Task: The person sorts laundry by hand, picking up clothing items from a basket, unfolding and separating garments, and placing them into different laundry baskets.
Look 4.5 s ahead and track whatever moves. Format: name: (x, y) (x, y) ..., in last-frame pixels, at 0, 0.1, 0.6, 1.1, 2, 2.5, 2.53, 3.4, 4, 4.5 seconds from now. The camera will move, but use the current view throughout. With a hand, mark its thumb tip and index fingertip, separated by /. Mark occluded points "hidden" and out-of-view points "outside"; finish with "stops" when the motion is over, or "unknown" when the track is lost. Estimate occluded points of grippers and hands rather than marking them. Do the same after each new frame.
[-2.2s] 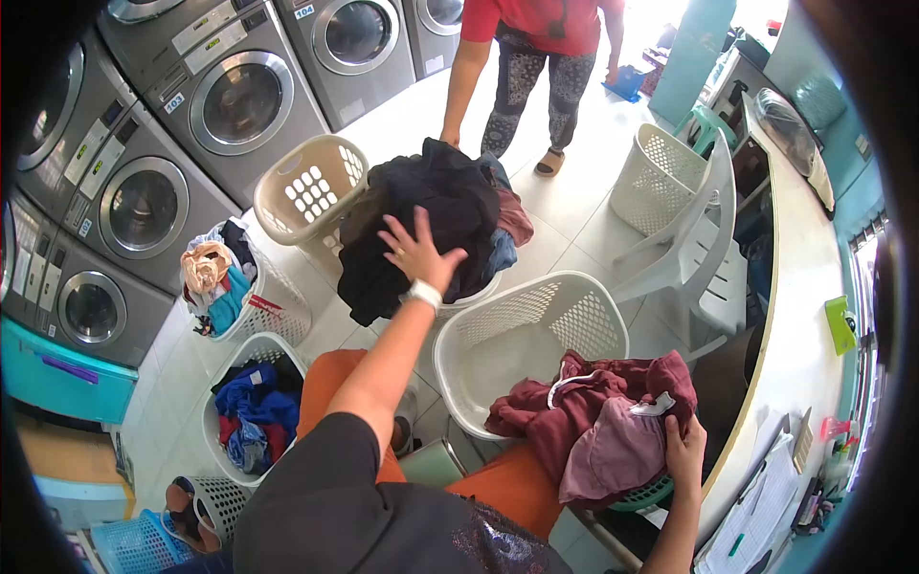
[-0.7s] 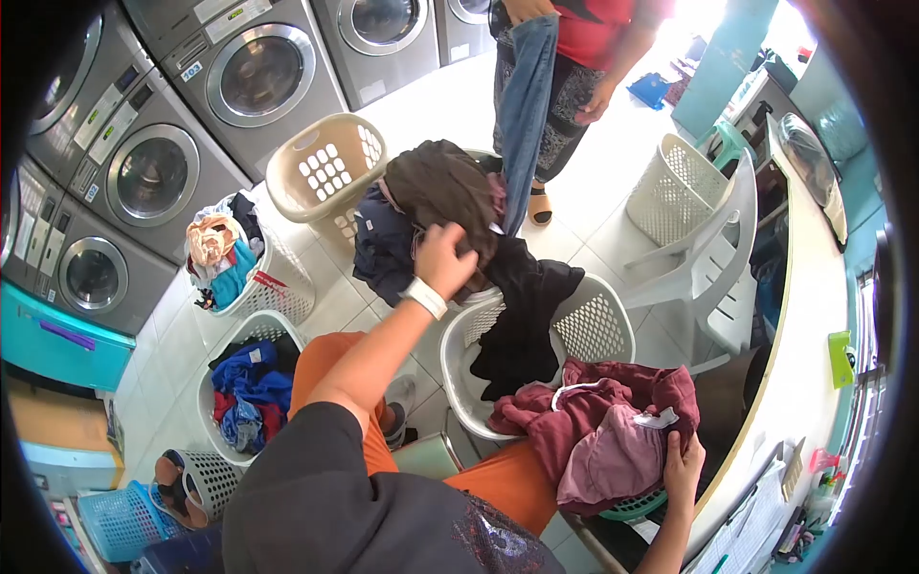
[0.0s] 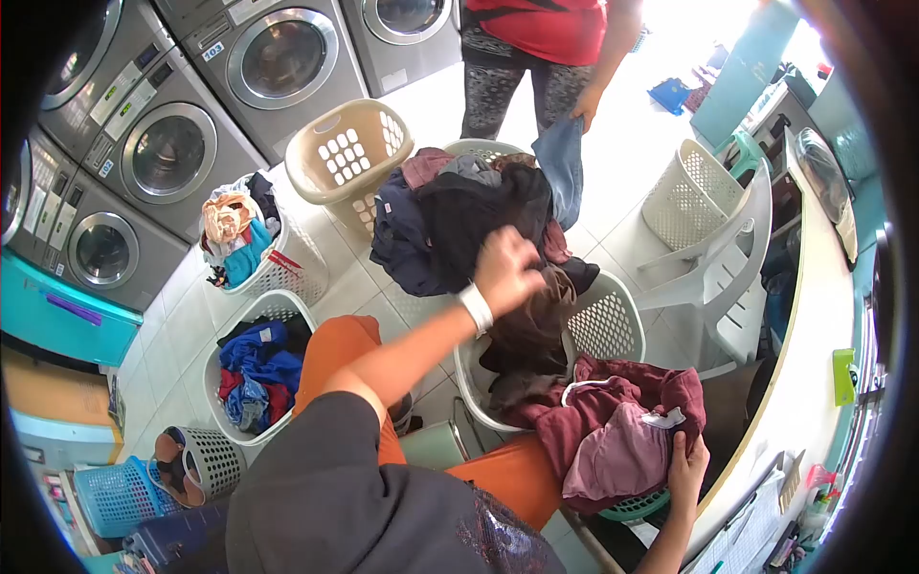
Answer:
maroon drawstring shorts: (615, 428) (615, 426) (616, 427) (612, 427) (625, 427) (597, 472) (585, 495) (621, 472) (585, 503) (608, 498)
dark brown garment: (531, 323) (561, 319) (561, 319) hidden hidden hidden hidden hidden hidden hidden
black garment: (481, 215) (505, 230) (524, 299) (548, 338) stops
grey garment: (467, 169) (467, 169) (475, 273) (484, 300) (501, 348) stops
dusty pink trousers: (427, 166) (427, 166) (427, 166) (427, 166) (480, 125) (596, 344) (597, 365) (642, 414) (609, 508) (620, 495)
navy trousers: (402, 237) (402, 237) (402, 237) (402, 237) (402, 237) (402, 237) (402, 237) (467, 194) (617, 364) (595, 367)
left hand: (541, 284)/(534, 258) (494, 236)/(488, 219) (524, 377)/(521, 374) (503, 267)/(495, 242) (457, 16)/(457, 13) (642, 502)/(662, 498) (622, 528)/(639, 525) (442, 166)/(433, 146) (631, 460)/(672, 457) (609, 463)/(625, 461)
right hand: (683, 430)/(683, 423) (682, 428)/(682, 423) (681, 429)/(683, 422) (680, 429)/(682, 424) (724, 435)/(715, 420) (693, 460)/(691, 434) (683, 462)/(683, 436) (705, 448)/(729, 434) (630, 474)/(641, 444) (620, 467)/(625, 445)

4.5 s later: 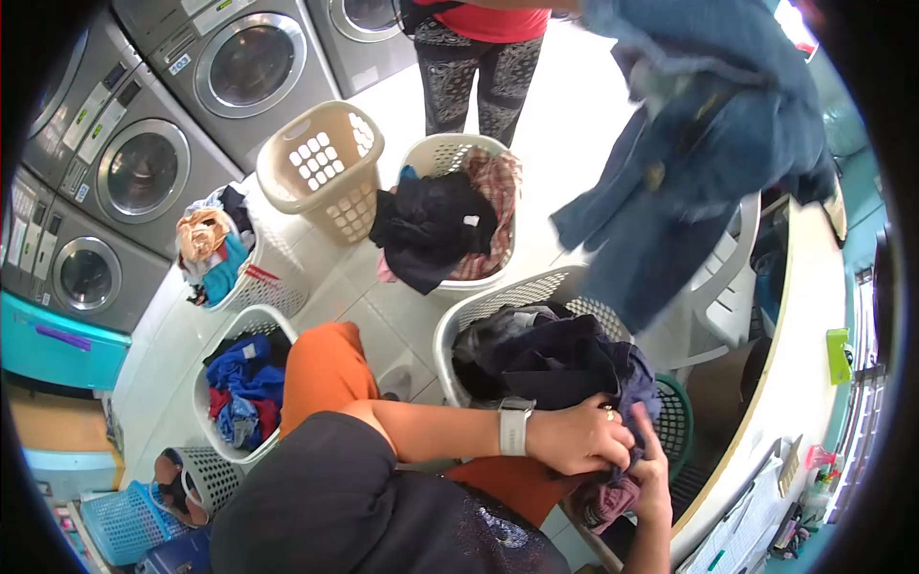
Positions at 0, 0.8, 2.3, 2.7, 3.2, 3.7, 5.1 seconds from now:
maroon drawstring shorts: (603, 499) (593, 495) (651, 507) (625, 482) (625, 482) (625, 482) hidden
dusty pink trousers: (615, 498) (618, 493) (686, 441) (626, 473) (626, 473) (626, 473) hidden
navy trousers: (582, 370) (595, 396) (741, 436) (634, 431) hidden hidden hidden
blue jeans: (696, 143) (601, 319) (644, 398) (647, 409) (647, 409) (647, 409) hidden
red plaid garment: (492, 201) (492, 201) (492, 201) (492, 201) (492, 201) (438, 177) (637, 432)
black garment with white tag: (434, 225) (434, 225) (434, 225) (434, 225) (425, 184) (444, 239) (463, 235)
left hand: (601, 469)/(616, 467) (567, 321)/(551, 288) (619, 440)/(631, 427) (558, 414)/(567, 399) (401, 187)/(395, 178) (434, 217)/(436, 193) (449, 257)/(444, 242)
right hand: (612, 471)/(617, 449) (622, 475)/(624, 453) (709, 451)/(730, 443) (588, 463)/(596, 457) (748, 441)/(754, 433) (732, 461)/(734, 465) (617, 459)/(623, 449)

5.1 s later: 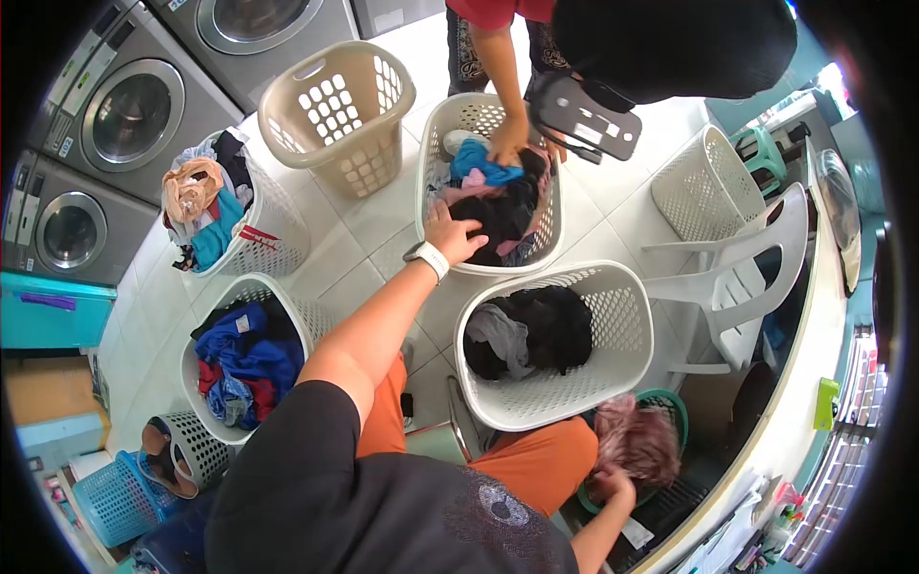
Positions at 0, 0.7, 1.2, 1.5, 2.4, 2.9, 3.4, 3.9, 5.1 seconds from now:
black garment with white tag: (500, 215) (620, 317) (588, 351) (538, 338) stops
dark blue denim jeans: hidden hidden hidden hidden (450, 229) (476, 256) (468, 235) (463, 145) (571, 360)
left hand: (483, 241)/(478, 222) (576, 357)/(587, 338) (487, 292)/(474, 277) (468, 298)/(460, 274) (459, 300)/(455, 278) (460, 296)/(457, 274) (456, 296)/(459, 272) (482, 315)/(465, 265) (468, 192)/(482, 205)
right hand: (614, 463)/(621, 453) (637, 332)/(652, 309) (607, 355)/(631, 337) (517, 227)/(517, 225) (548, 126)/(531, 122) (489, 254)/(494, 250) (486, 225)/(488, 229) (620, 134)/(605, 144) (784, 460)/(770, 468)

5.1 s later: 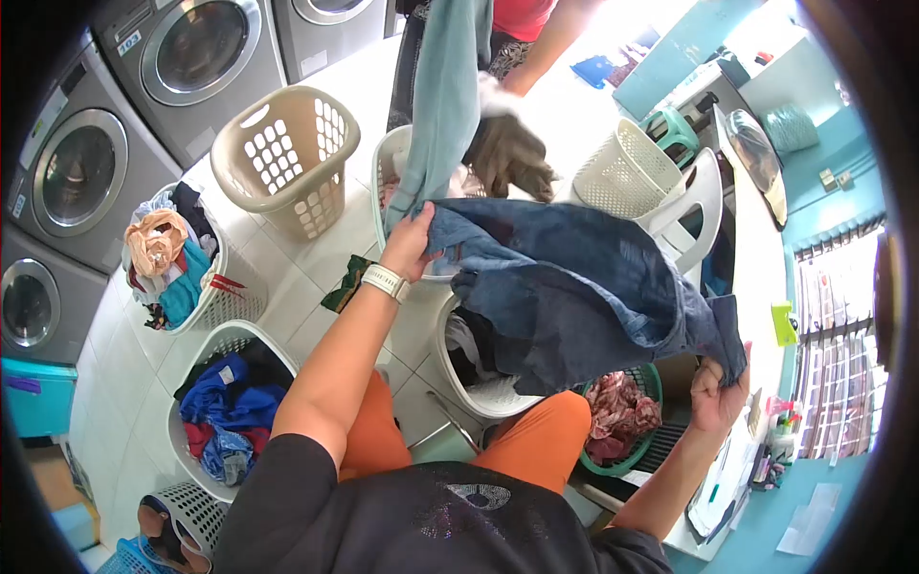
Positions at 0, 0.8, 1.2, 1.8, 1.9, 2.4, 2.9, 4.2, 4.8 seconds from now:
dark blue denim jeans: (574, 287) (553, 486) (618, 547) (741, 424) (726, 426) (688, 474) (683, 474) (647, 403) (619, 408)
white perforated laundry basket: (495, 359) (495, 359) (512, 358) (533, 356) (533, 354) (556, 483) stops
left hand: (438, 209)/(448, 219) (533, 459)/(548, 445) (418, 342)/(438, 303) (481, 418)/(485, 406) (478, 412)/(479, 407) (617, 416)/(617, 361) (712, 376)/(713, 348) (509, 292)/(495, 243) (466, 352)/(460, 344)
right hand: (749, 344)/(739, 351) (549, 507)/(569, 466) (733, 439)/(738, 407) (800, 463)/(821, 440) (802, 471)/(820, 451) (738, 509)/(762, 485) (757, 472)/(757, 457) (797, 362)/(824, 341) (636, 391)/(645, 385)

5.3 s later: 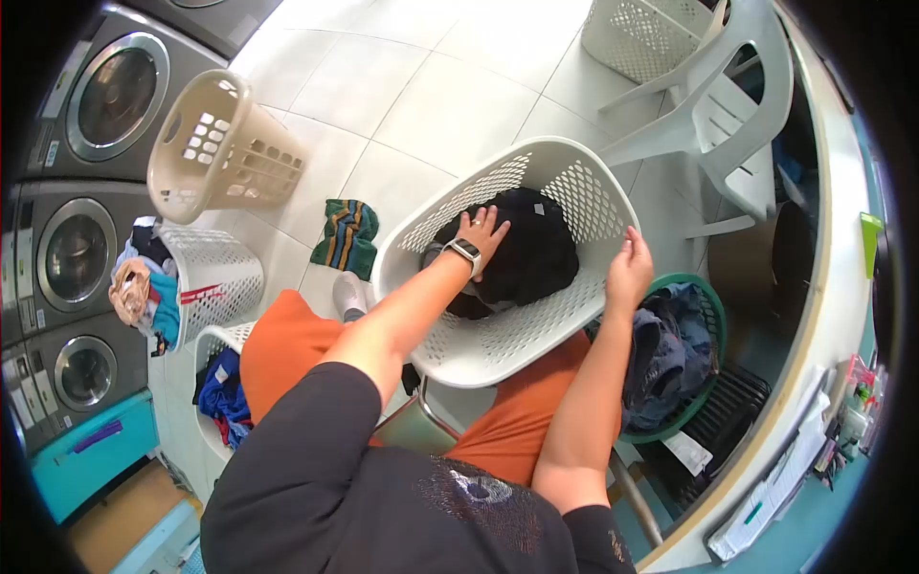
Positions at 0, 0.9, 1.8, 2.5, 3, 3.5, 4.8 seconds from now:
black garment with white tag: (520, 244) (456, 362) (452, 333) (435, 331) (449, 320) (482, 281) (491, 251)
left hand: (482, 269)/(503, 229) (422, 357)/(462, 330) (460, 270)/(467, 260) (429, 285)/(442, 275) (439, 367)/(469, 300) (430, 385)/(445, 349) (327, 195)/(342, 198)
right hand: (629, 240)/(633, 228) (426, 309)/(406, 321) (420, 354)/(436, 340) (419, 336)/(428, 315) (446, 329)/(457, 304) (546, 273)/(559, 260) (770, 394)/(810, 357)

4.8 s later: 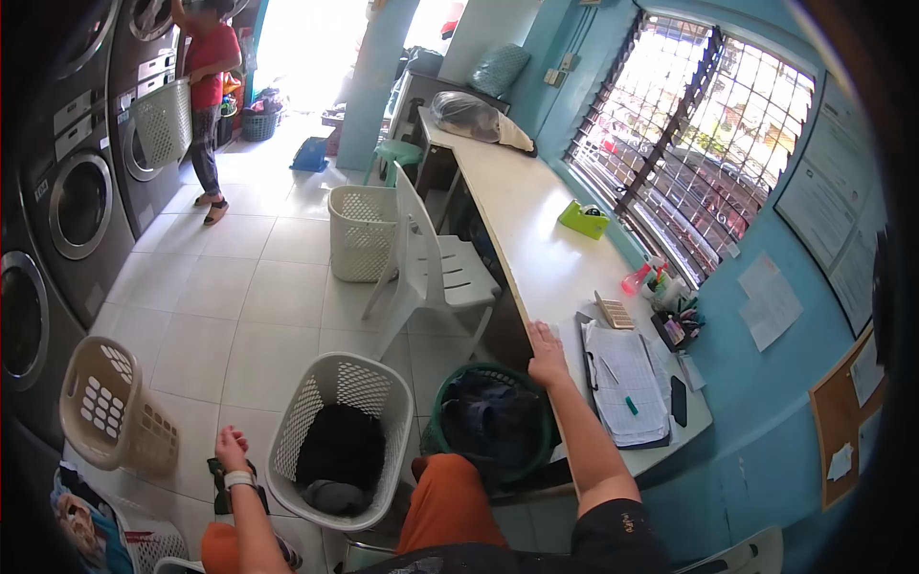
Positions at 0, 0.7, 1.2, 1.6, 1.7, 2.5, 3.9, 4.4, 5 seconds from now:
white perforated laundry basket: (340, 441) (340, 441) (340, 441) (340, 441) (340, 441) (342, 442) (264, 326) (265, 257) hidden
green striped cloth: (234, 485) (232, 480) (237, 479) (174, 355) (164, 335) (324, 482) (324, 482) hidden hidden
left hand: (223, 426)/(232, 427) (254, 482)/(248, 483) (234, 472)/(239, 477) (164, 367)/(163, 357) (157, 355)/(156, 339) (328, 527)/(309, 511) (271, 379)/(252, 363) (360, 444)/(352, 433) (446, 420)/(427, 415)
right hand: (533, 360)/(531, 322) (537, 358)/(518, 347) stops

